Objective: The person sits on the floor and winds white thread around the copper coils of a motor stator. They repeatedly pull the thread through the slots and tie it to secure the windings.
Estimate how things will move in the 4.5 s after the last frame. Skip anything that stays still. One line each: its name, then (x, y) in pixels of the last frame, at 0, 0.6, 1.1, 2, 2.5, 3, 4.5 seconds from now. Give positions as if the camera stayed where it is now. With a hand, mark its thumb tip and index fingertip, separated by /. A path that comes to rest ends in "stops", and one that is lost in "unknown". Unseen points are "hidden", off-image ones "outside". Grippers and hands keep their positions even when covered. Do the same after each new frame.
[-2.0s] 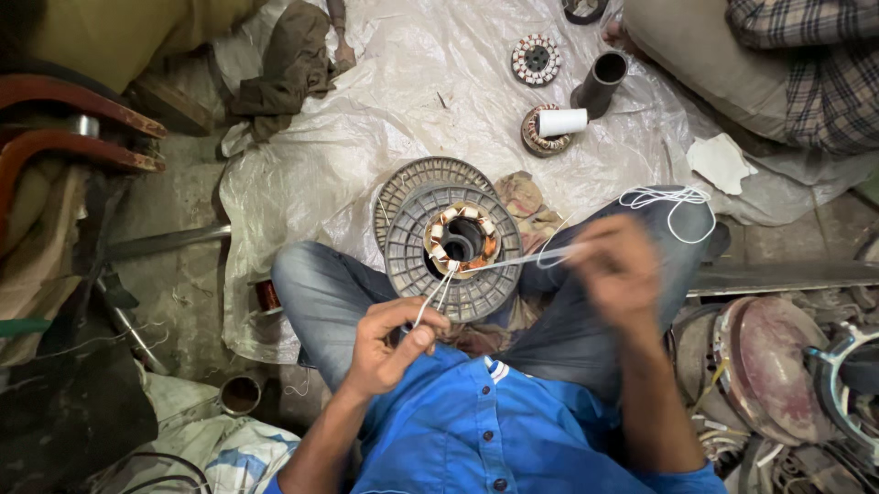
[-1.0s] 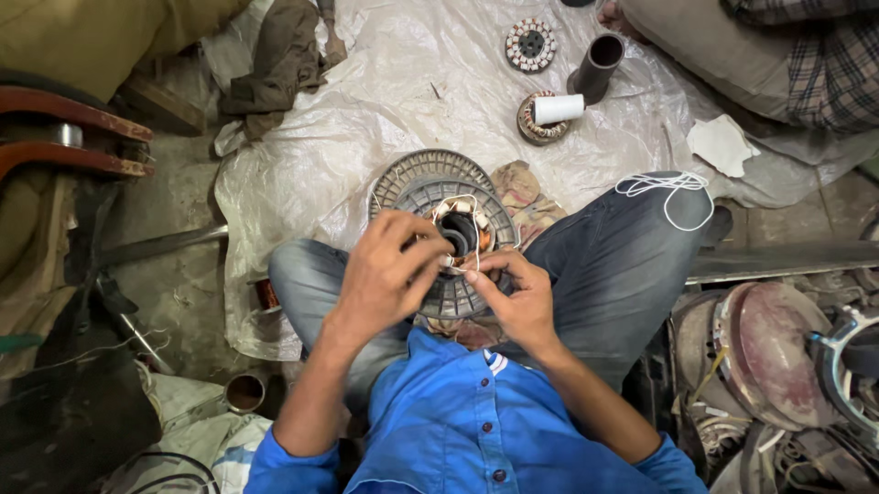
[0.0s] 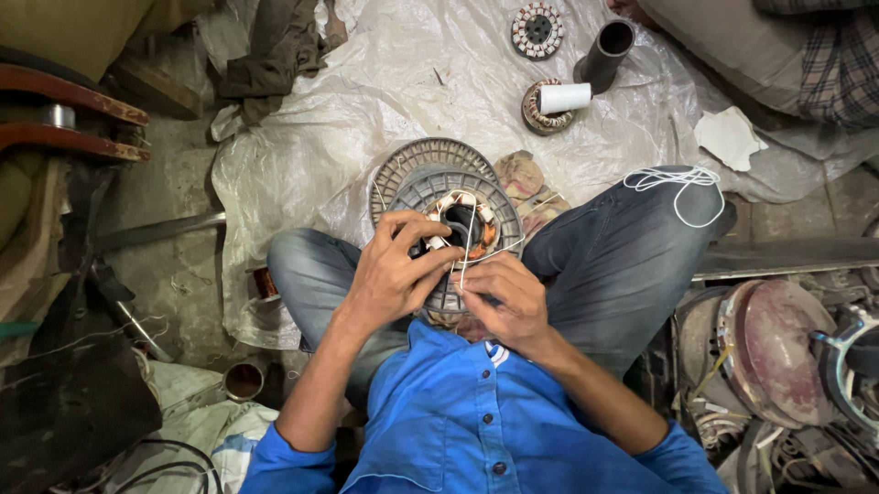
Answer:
white thread: (467, 254) (459, 231) (457, 231) (479, 261) (551, 227) (544, 248) (543, 256)
left hand: (445, 268)/(459, 250) (452, 262)/(449, 242) (451, 261)/(442, 249) (453, 261)/(453, 244) (453, 261)/(453, 243) (454, 266)/(459, 251) (457, 309)/(467, 295)
right hand: (448, 286)/(456, 277) (462, 236)/(468, 230) (454, 233)/(463, 223) (491, 261)/(496, 249) (641, 184)/(664, 170) (482, 301)/(487, 285) (488, 344)/(490, 333)

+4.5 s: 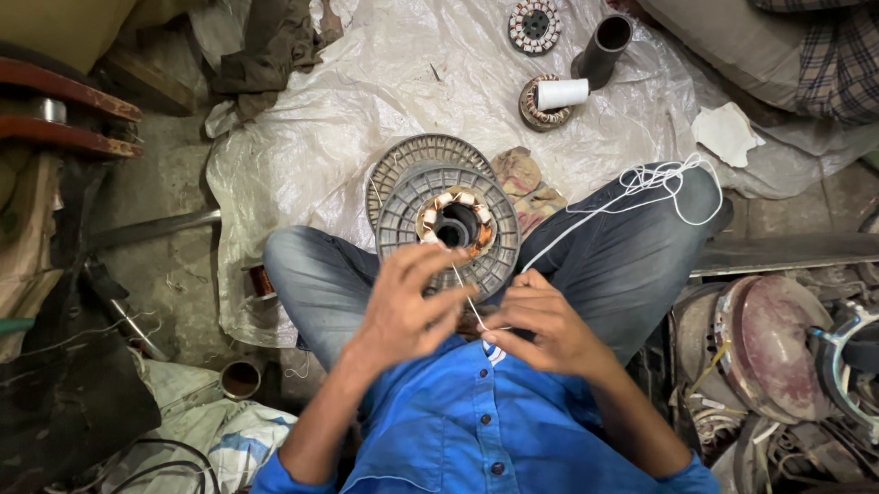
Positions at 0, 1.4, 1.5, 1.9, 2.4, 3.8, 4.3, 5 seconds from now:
white thread: (543, 252) (542, 254) (447, 316) (419, 241) (411, 251) (352, 266) (341, 292) (415, 282)
left hand: (455, 305)/(466, 292) (454, 365)/(446, 301) (438, 334)/(437, 322) (256, 260)/(203, 242) (184, 258)/(215, 254) (234, 270)/(250, 262) (227, 329)/(251, 336) (402, 301)/(401, 288)
right hand: (487, 340)/(489, 329) (459, 338)/(456, 326) (468, 322)/(468, 309) (527, 263)/(533, 255) (548, 242)/(555, 236) (537, 261)/(537, 250) (556, 232)/(557, 220) (530, 253)/(526, 242)

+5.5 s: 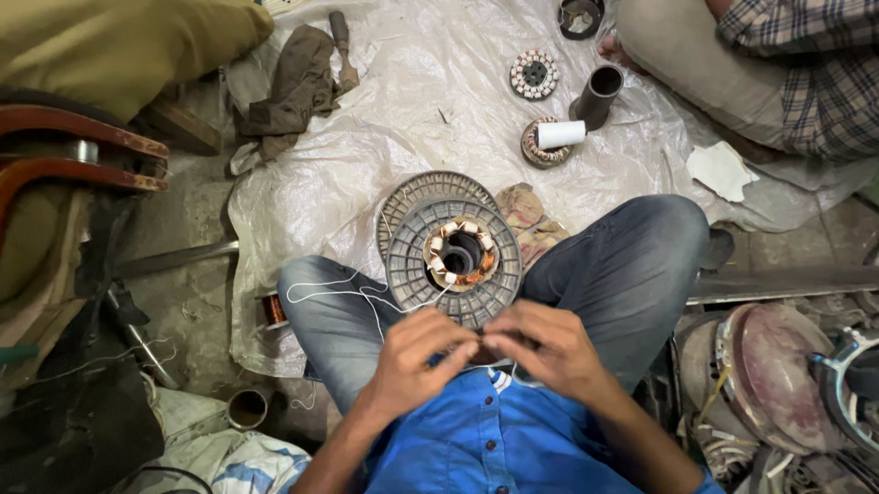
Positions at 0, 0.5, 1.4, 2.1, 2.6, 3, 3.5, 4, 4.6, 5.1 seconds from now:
white thread: (391, 305) (460, 287) (447, 365) (451, 365) (449, 325) (439, 322) (520, 271) (458, 288) (508, 278) (548, 249)
left hand: (472, 344)/(466, 336) (449, 295)/(444, 291) (454, 296)/(448, 260) (450, 318)/(441, 310) (465, 357)/(466, 329) (472, 381)/(480, 364) (428, 315)/(455, 318) (457, 320)/(471, 321) (456, 314)/(466, 306) (443, 312)/(453, 303)
right hand: (492, 338)/(492, 323) (495, 298)/(496, 291) (489, 258)/(485, 254) (489, 269)/(495, 243) (471, 384)/(445, 372) (490, 347)/(470, 328) (748, 212)/(762, 202) (493, 288)/(501, 265) (547, 271)/(553, 236) (719, 189)/(719, 196)

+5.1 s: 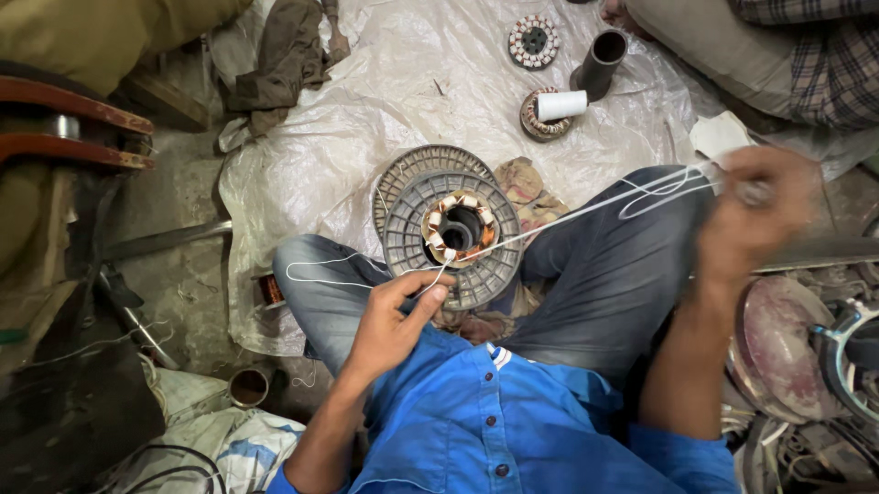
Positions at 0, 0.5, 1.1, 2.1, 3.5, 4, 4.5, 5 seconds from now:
white thread: (549, 225) (499, 265) (493, 259) (569, 217) (527, 228) (522, 230) (549, 213) (559, 208)
left hand: (442, 291)/(452, 281) (446, 291)/(456, 283) (453, 293)/(459, 285) (446, 296)/(452, 289) (454, 265)/(464, 246) (452, 261)/(454, 249) stops
right hand: (728, 160)/(728, 168) (516, 279)/(525, 266) (506, 268)/(519, 250) (691, 177)/(706, 171) (470, 266)/(472, 259) (472, 271)/(475, 267) (457, 239)/(464, 230) (457, 232)/(469, 222)

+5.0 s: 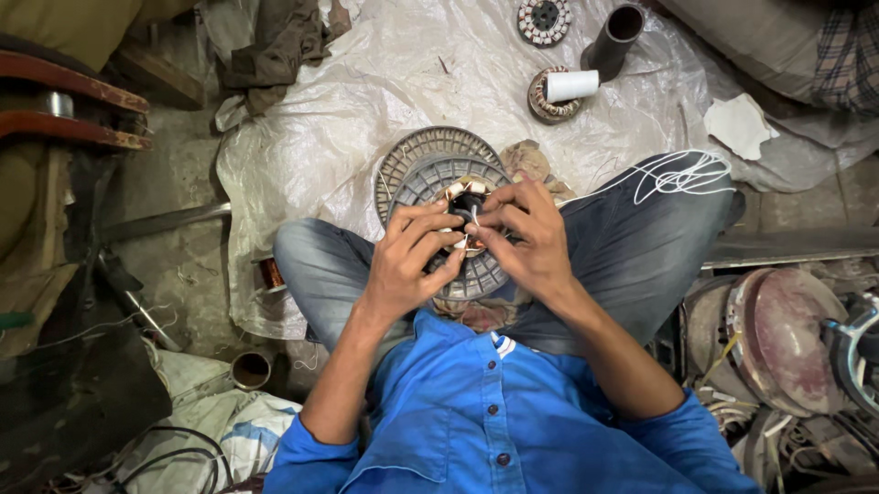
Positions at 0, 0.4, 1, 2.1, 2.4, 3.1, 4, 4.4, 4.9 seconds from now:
white thread: (570, 200) (573, 201) (555, 224) (604, 272) (601, 275) (595, 276) (488, 303) (491, 289) (467, 304)
left hand: (460, 252)/(456, 239) (460, 255)/(465, 237) (457, 251)/(462, 233) (462, 250)/(462, 238) (456, 254)/(462, 238) (460, 265)/(464, 242) (451, 316)/(441, 306) (440, 311)/(435, 302) (432, 318)/(431, 312)
right hand: (463, 225)/(475, 215) (465, 214)/(469, 196) (563, 236)/(567, 227) (478, 291)/(491, 258) (468, 303)/(473, 289) (461, 325)/(464, 325) (517, 305)/(515, 294) (529, 278)/(534, 267) (490, 302)/(500, 291)

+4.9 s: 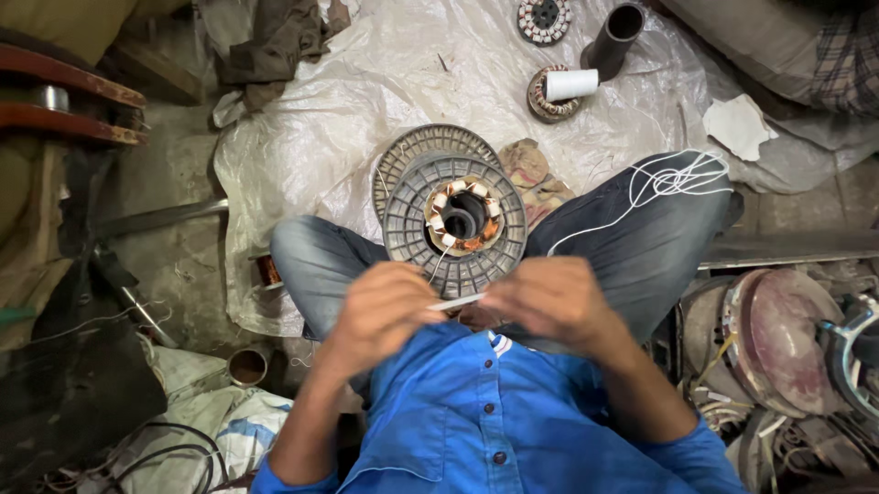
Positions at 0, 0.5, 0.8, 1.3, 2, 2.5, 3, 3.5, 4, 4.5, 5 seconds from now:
white thread: (464, 301) (469, 257) (438, 228) (438, 279) (460, 275) (400, 243) (380, 219) (412, 259) (406, 223) (378, 236) (413, 294)
left hand: (429, 315)/(428, 309) (450, 317)/(438, 273) (204, 242)/(227, 239) (422, 283)/(423, 276) (457, 283)/(453, 258) (154, 239)/(177, 241) (207, 240)/(219, 236) (275, 249)/(283, 243) (461, 336)/(457, 285) (222, 263)/(245, 264) (354, 311)/(350, 311)
right hand: (487, 299)/(498, 289) (465, 309)/(468, 295) (544, 222)/(552, 212) (455, 288)/(463, 277) (477, 284)/(472, 269) (585, 236)/(579, 222) (720, 162)/(707, 161) (555, 282)/(552, 274) (493, 309)/(491, 297) (601, 239)/(597, 229) (744, 223)/(713, 231)

